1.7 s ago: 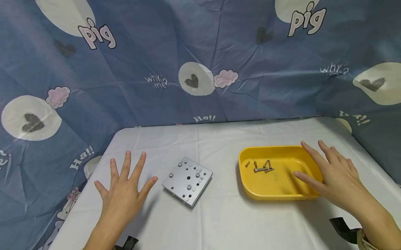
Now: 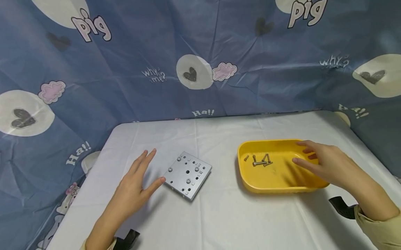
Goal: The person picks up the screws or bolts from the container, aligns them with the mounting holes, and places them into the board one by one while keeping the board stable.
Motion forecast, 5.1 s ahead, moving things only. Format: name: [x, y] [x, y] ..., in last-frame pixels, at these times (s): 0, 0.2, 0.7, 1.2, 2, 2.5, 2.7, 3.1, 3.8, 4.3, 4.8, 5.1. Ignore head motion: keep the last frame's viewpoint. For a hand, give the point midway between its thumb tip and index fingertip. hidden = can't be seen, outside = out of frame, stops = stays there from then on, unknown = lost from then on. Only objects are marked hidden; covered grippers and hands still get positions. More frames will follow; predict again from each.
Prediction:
left hand: [156, 164] [158, 164] [163, 169] [168, 172] [171, 175] [172, 175] [173, 175] [175, 177] [178, 176] unknown
right hand: [290, 152] [285, 151] [274, 153] [267, 158] [266, 161] [266, 161] [266, 161] [266, 161] [265, 161] [267, 162] [271, 161] [272, 162]

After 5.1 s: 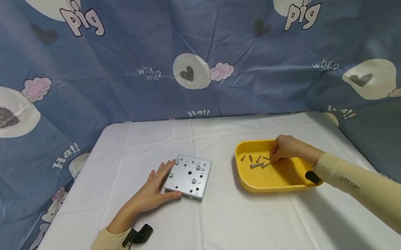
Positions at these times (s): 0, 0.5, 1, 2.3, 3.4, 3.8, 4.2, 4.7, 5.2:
thin silver screw: [267, 158] [267, 160] [268, 161] [247, 139] [209, 156] [205, 162] stops
right hand: [268, 161] [269, 163] [271, 162] [244, 137] [207, 153] [202, 158] stops

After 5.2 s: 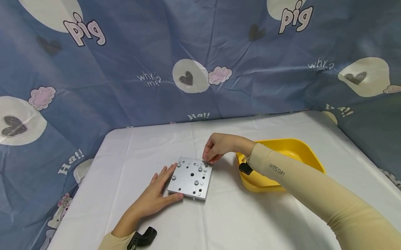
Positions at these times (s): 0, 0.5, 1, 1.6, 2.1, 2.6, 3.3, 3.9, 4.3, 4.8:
right hand: [201, 160] [202, 161] [203, 160] [202, 158] [206, 154] [215, 150] [229, 148] [235, 149] [236, 150] [238, 151]

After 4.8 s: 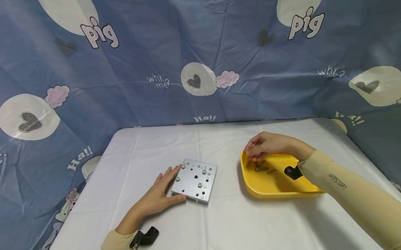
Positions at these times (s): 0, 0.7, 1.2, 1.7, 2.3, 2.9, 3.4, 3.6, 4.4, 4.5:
right hand: [243, 155] [251, 160] [256, 167] [260, 169] [263, 172] [267, 173] [271, 171] [272, 171] [276, 172] [276, 172]

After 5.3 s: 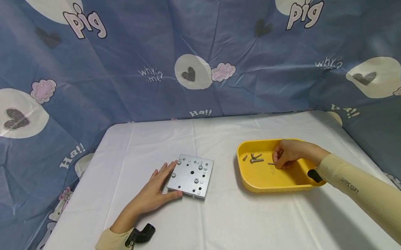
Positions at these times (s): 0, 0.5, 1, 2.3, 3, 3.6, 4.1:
thin silver screw: [272, 164] [272, 164] [272, 166] [227, 139] [202, 154] [198, 157] [196, 157]
right hand: [273, 166] [272, 167] [272, 169] [224, 136] [199, 148] [195, 153] [193, 154]

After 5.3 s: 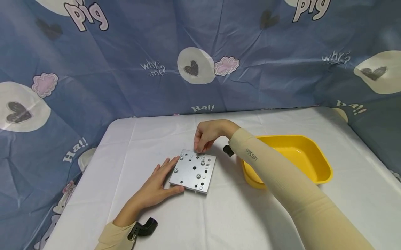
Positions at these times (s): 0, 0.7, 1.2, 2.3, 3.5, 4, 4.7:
right hand: [194, 152] [192, 152] [192, 153] [192, 153] [215, 142] [228, 141] [246, 143]

